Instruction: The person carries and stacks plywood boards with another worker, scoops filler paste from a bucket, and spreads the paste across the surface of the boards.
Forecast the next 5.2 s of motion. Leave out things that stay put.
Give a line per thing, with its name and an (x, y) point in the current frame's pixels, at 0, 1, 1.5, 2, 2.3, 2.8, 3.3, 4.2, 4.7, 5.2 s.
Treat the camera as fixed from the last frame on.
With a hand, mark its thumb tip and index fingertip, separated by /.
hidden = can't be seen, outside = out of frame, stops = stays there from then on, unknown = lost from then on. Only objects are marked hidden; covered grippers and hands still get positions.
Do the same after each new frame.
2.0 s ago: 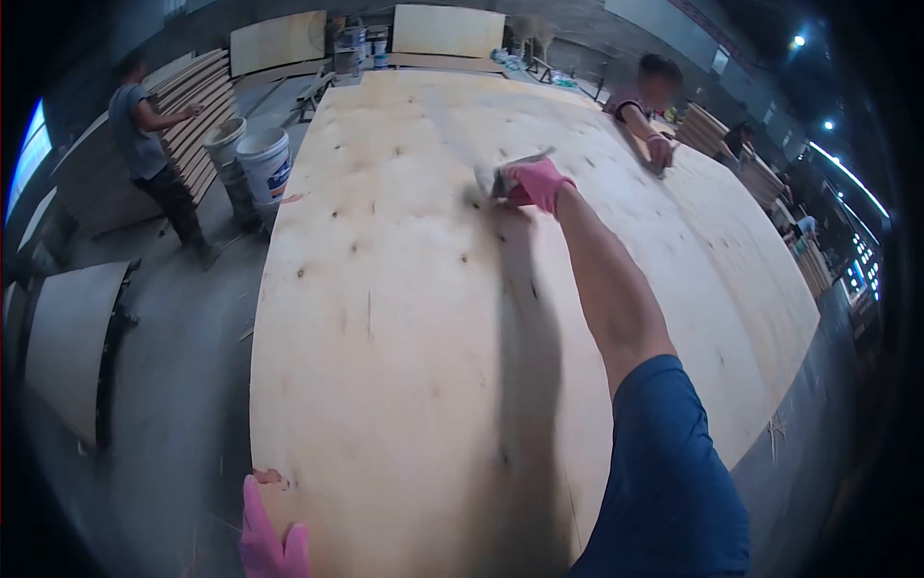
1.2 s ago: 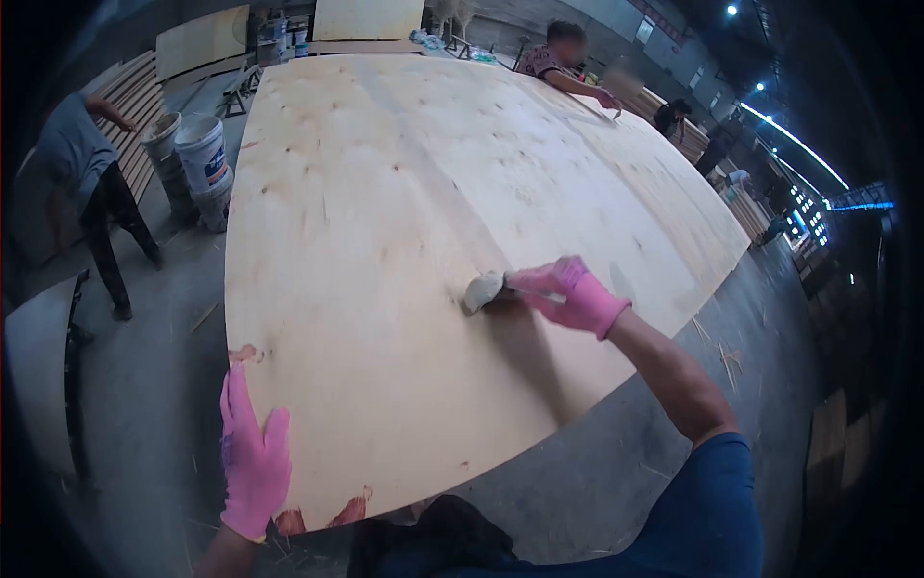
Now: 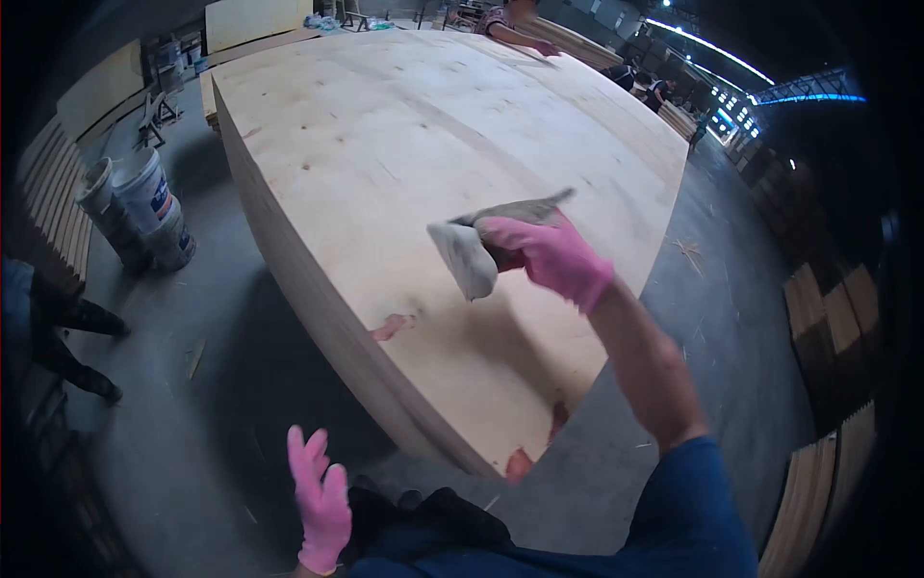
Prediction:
putty scraper with filler paste: (488, 234) (445, 93) (382, 70) (342, 59) (305, 32) (319, 41) (236, 44) (222, 48) (257, 78) (385, 58)
left hand: (334, 472)/(297, 431) (146, 235)/(150, 226) unknown
right hand: (493, 226)/(475, 224) (447, 82)/(452, 89) unknown

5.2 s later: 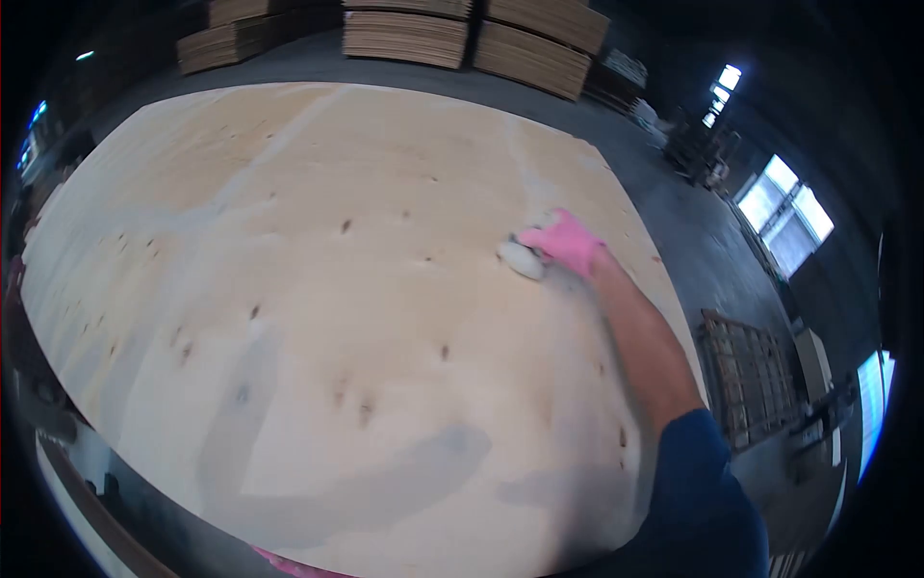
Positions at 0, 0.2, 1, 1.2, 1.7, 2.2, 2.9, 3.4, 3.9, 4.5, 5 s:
putty scraper with filler paste: (525, 249) (429, 230) (788, 505) (785, 530) hidden hidden hidden hidden hidden hidden hidden
large plywood sheet: (325, 260) (325, 260) (325, 260) (325, 260) (652, 389) (649, 340) (557, 415) (719, 512) (716, 481) (739, 477) (739, 478)
left hand: (255, 542)/(229, 510) (262, 549)/(234, 519) (489, 574)/(470, 561) (600, 558)/(588, 548) (640, 540)/(636, 531) (633, 529)/(622, 527) (642, 518)/(629, 508) outside/(649, 552) (674, 546)/(665, 540) (681, 552)/(674, 540) (683, 552)/(677, 540)
right hand: (523, 240)/(527, 242) (424, 223)/(436, 214) (791, 508)/(786, 498) (789, 532)/(788, 526) (676, 564)/(673, 563) (713, 475)/(715, 463) (695, 541)/(678, 539) (732, 492)/(735, 475) (728, 482)/(730, 464) stops

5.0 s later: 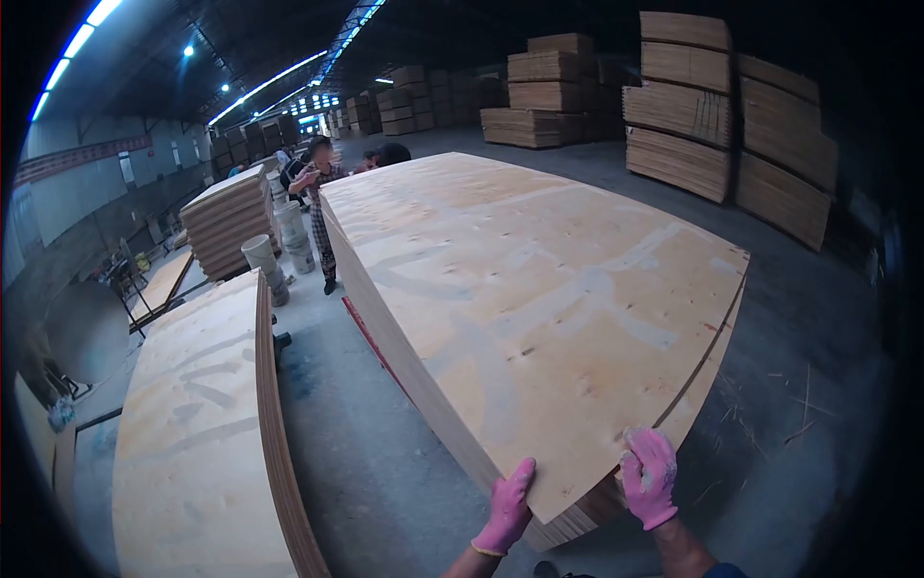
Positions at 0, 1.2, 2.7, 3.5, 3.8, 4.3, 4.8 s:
large plywood sheet: (517, 260) (516, 261) (497, 262) (466, 277) (443, 292) (400, 316) (349, 347)
left hand: (529, 466)/(540, 466) (533, 480)/(535, 461) (534, 480)/(539, 461) (516, 473)/(531, 486) (358, 520)/(381, 523) (206, 550)/(209, 554) outside
right hand: (627, 462)/(631, 439) (626, 460)/(631, 438) (631, 458)/(633, 439) (628, 460)/(641, 439) (626, 459)/(639, 437) (547, 537)/(556, 546) (443, 481)/(448, 476)

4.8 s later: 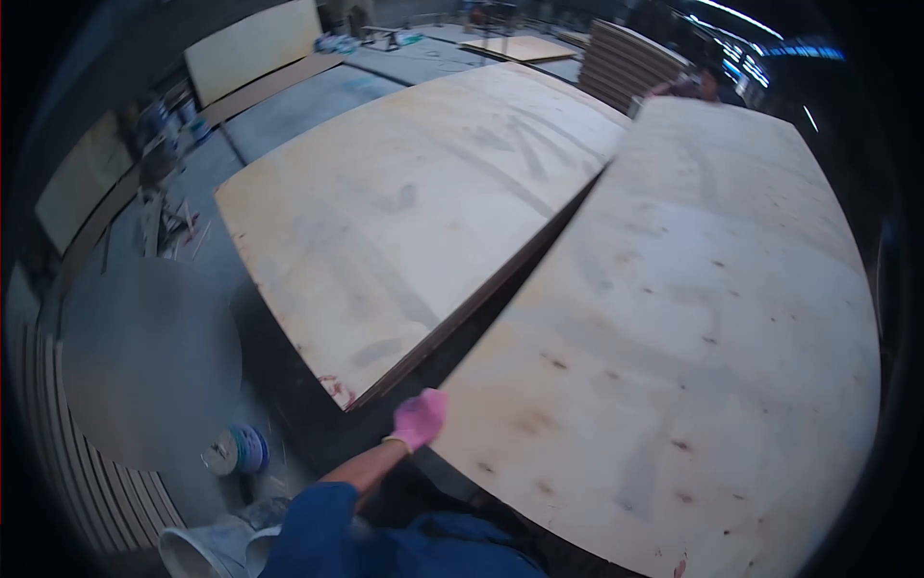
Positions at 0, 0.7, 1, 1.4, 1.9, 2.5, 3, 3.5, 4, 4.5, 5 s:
putty scraper with filler paste: hidden hidden hidden hidden hidden hidden hidden (326, 570) (314, 560) (327, 544) (309, 568)
large plywood sheet: (693, 296) (627, 158) (415, 200) (374, 208) (393, 197) (403, 205) (439, 249) stops
left hand: (438, 404)/(440, 407) (430, 419)/(433, 423) (396, 436)/(408, 439) (291, 311)/(294, 326) (287, 299)/(288, 308) (278, 279)/(279, 294) (284, 319)/(284, 318) (331, 529)/(347, 518) (311, 564)/(325, 564) (309, 554)/(326, 555) (313, 545)/(325, 538)
right hand: (688, 510)/(687, 506) (414, 138)/(421, 104) (471, 313)/(482, 303) (410, 383)/(413, 386) (386, 366)/(395, 371) (331, 422)/(338, 438) (254, 567)/(258, 569) (330, 571)/(321, 565) (310, 561)/(310, 559) (321, 539)/(326, 539) (305, 570)/(317, 565)

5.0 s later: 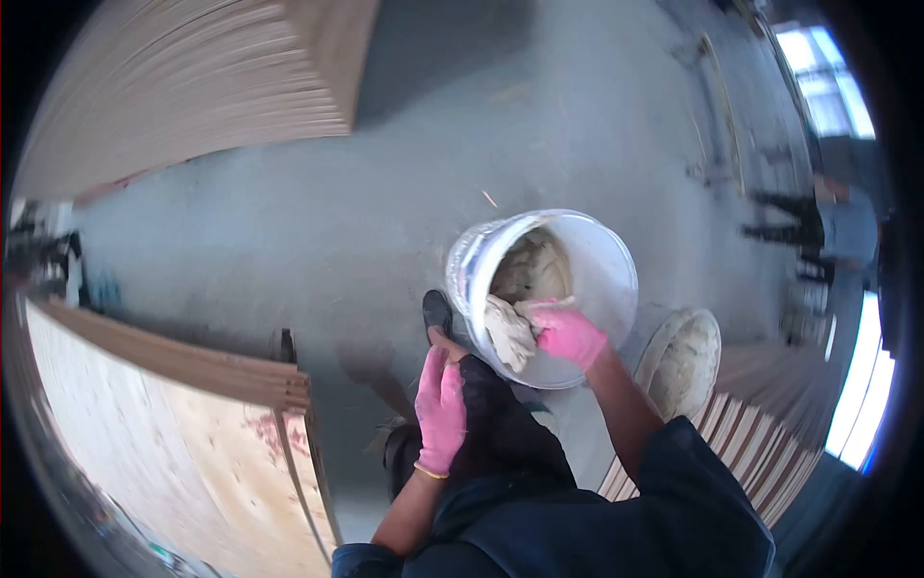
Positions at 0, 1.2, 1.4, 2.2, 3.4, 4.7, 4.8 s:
putty scraper with filler paste: (520, 321) outside outside (302, 574) (245, 560) (258, 576) (264, 573)
left hand: (452, 366)/(440, 349) outside outside (254, 577)/(239, 575) (208, 550)/(191, 544) (171, 534)/(160, 527) (164, 530)/(154, 524)
right hand: (526, 324)/(508, 314) outside outside (296, 577)/(308, 573) (248, 566)/(248, 559) outside/(262, 577) (263, 575)/(270, 575)

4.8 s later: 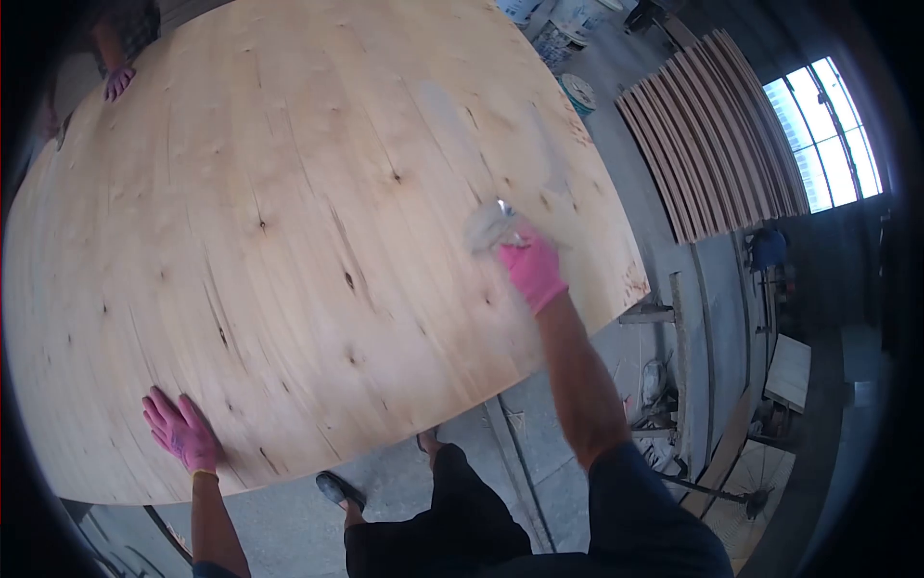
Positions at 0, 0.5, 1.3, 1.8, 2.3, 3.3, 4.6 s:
putty scraper with filler paste: (501, 225) (367, 268) (245, 234) (162, 320) (148, 167) (178, 365) (139, 494)
left hand: (179, 398)/(150, 391) (181, 398)/(148, 389) (107, 411)/(87, 405) (85, 390)/(67, 382) (77, 383)/(62, 379) (85, 435)/(71, 422) (67, 454)/(57, 445)
right hand: (501, 247)/(513, 225) (362, 271)/(395, 260) (232, 239)/(267, 219) (158, 315)/(166, 307) (143, 177)/(152, 166) (174, 373)/(175, 356) (137, 496)/(139, 487)

